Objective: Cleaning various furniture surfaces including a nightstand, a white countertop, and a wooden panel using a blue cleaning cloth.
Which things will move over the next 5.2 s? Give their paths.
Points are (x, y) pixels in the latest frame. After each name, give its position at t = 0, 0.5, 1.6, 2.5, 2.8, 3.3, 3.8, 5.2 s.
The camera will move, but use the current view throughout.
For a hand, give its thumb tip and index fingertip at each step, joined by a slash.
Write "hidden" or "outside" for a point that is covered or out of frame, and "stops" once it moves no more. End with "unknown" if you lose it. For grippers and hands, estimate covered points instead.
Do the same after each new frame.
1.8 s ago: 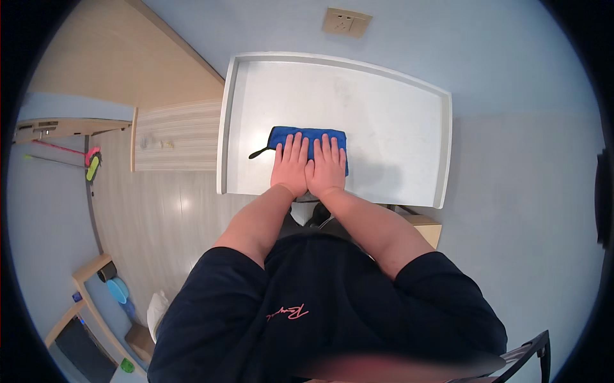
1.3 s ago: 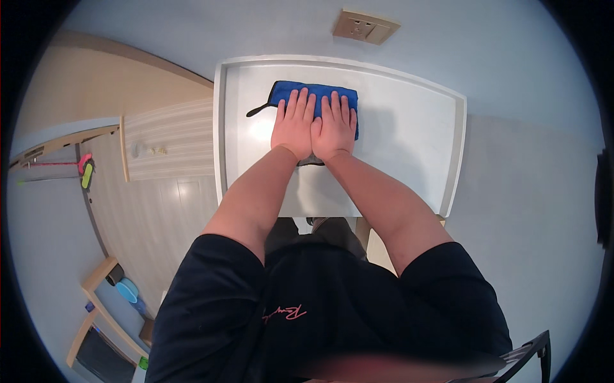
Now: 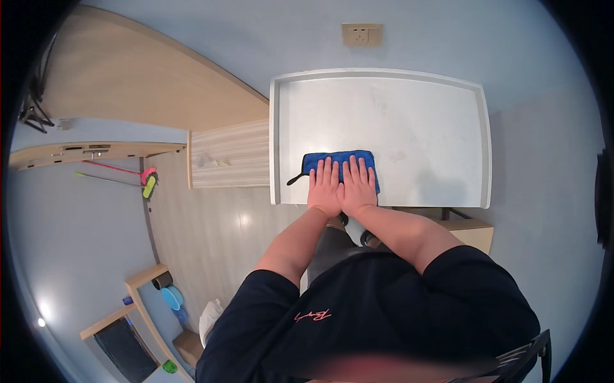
blue cleaning cloth: (340, 174) (338, 164) (316, 136) (312, 121) (313, 155) (309, 135) (310, 185) (305, 80)
left hand: (341, 186)/(334, 162) (340, 172)/(333, 149) unknown
right hand: (342, 186)/(348, 163) (339, 172)/(344, 148) (319, 138)/(323, 119) (312, 124)/(315, 106) (310, 158)/(314, 137) (311, 134)/(313, 115) (313, 192)/(308, 175) (315, 90)/(337, 65)

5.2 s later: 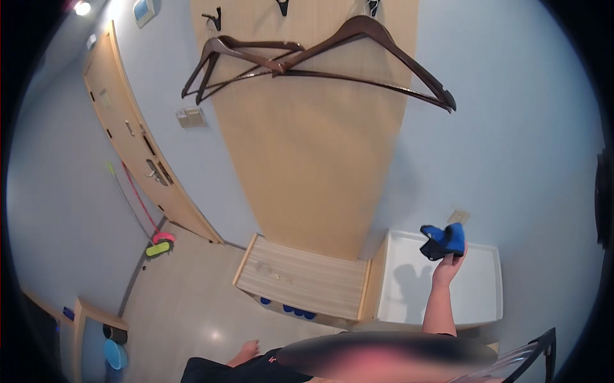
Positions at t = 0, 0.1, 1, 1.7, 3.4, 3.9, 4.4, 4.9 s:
blue cleaning cloth: (444, 241) (446, 220) (362, 147) (364, 147) (374, 153) (369, 153) (368, 134) (365, 138)
left hand: (262, 345)/(261, 343) (284, 325)/(283, 323) (325, 139)/(320, 116) (319, 140)/(312, 118) (321, 148)/(312, 126) (320, 148)/(311, 126) unknown
right hand: (452, 248)/(461, 237) (456, 231)/(459, 220) (359, 153)/(372, 133) (344, 141)/(361, 122) (356, 151)/(372, 130) (350, 151)/(369, 131) (350, 130)/(371, 114) (347, 135)/(366, 120)

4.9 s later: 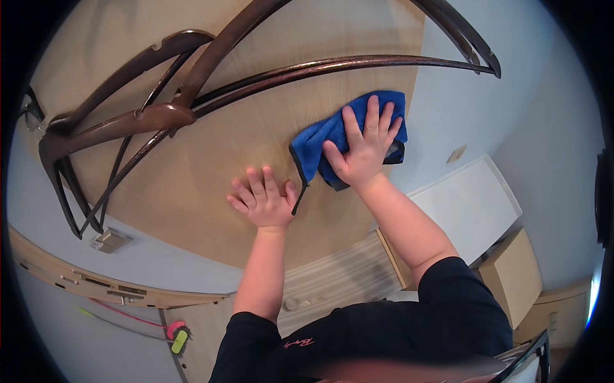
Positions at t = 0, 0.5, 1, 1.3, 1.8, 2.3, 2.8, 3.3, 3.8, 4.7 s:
blue cleaning cloth: (351, 140) (353, 143) (360, 150) (359, 171) (339, 163) (341, 148) (354, 152) (342, 191) (342, 187) (333, 163)
right hand: (321, 146)/(339, 112) (324, 151)/(340, 118) (334, 153)/(352, 122) (333, 173)/(346, 146) (314, 173)/(326, 144) (316, 158)/(328, 124) (325, 155)/(338, 126) (319, 198)/(324, 176) (317, 193)/(324, 168) (298, 179)/(304, 152)

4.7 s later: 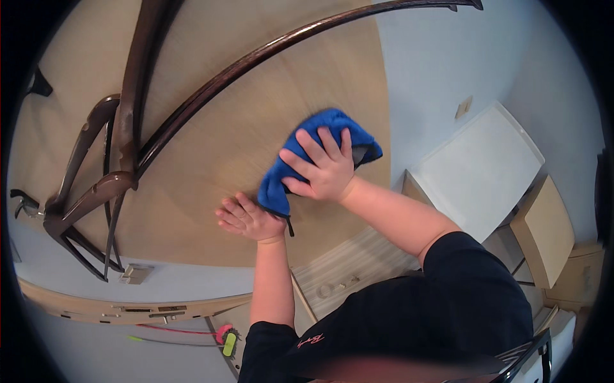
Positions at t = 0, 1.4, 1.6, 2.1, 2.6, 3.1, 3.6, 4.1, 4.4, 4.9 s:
blue cleaning cloth: (318, 154) (344, 148) (352, 151) (331, 160) (317, 161) (308, 156) (300, 154) (284, 160) (302, 188) (316, 182)
left hand: (265, 196)/(234, 192) (262, 203)/(228, 200) (272, 199)/(237, 194) (273, 196)/(240, 189) (275, 195)/(248, 183) (276, 195)/(252, 181) (276, 194)/(249, 181) (253, 213)/(216, 216) (258, 210)/(222, 211) (259, 211)/(224, 210)
right hand: (287, 180)/(282, 152) (318, 162)/(325, 127) (330, 165)/(338, 130) (313, 175)/(313, 141) (299, 174)/(295, 139) (290, 171)/(284, 135) (285, 172)/(275, 142) (271, 182)/(260, 153) (290, 197)/(289, 179) (299, 201)/(297, 175)

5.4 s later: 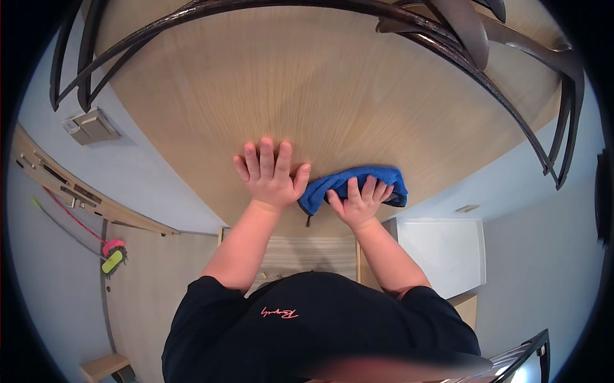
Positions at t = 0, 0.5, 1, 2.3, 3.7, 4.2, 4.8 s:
blue cleaning cloth: (355, 187) (355, 185) (359, 180) (340, 175) (265, 151) (254, 135) (249, 150)
right hand: (327, 190)/(347, 172) (328, 190)/(344, 172) (328, 186)/(342, 168) (317, 187)/(336, 160) (353, 160)/(372, 136) unknown

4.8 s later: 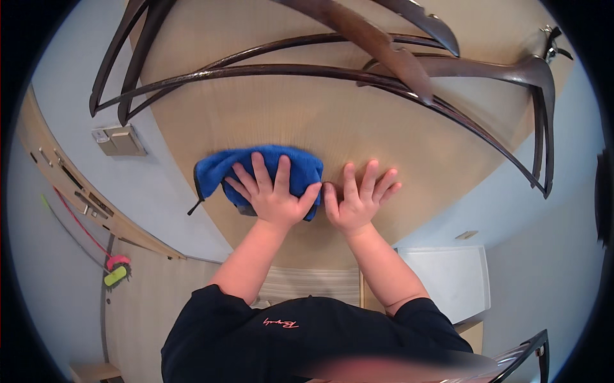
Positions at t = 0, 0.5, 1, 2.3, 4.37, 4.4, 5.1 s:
blue cleaning cloth: (263, 178) (247, 164) (250, 171) (201, 170) (253, 200) (252, 195) (245, 189)
left hand: (315, 186)/(282, 155) (307, 167)/(262, 133) (304, 173)/(264, 140) (250, 166)/(201, 142) (294, 208)/(268, 186) (296, 201)/(268, 177) (300, 193)/(260, 168)

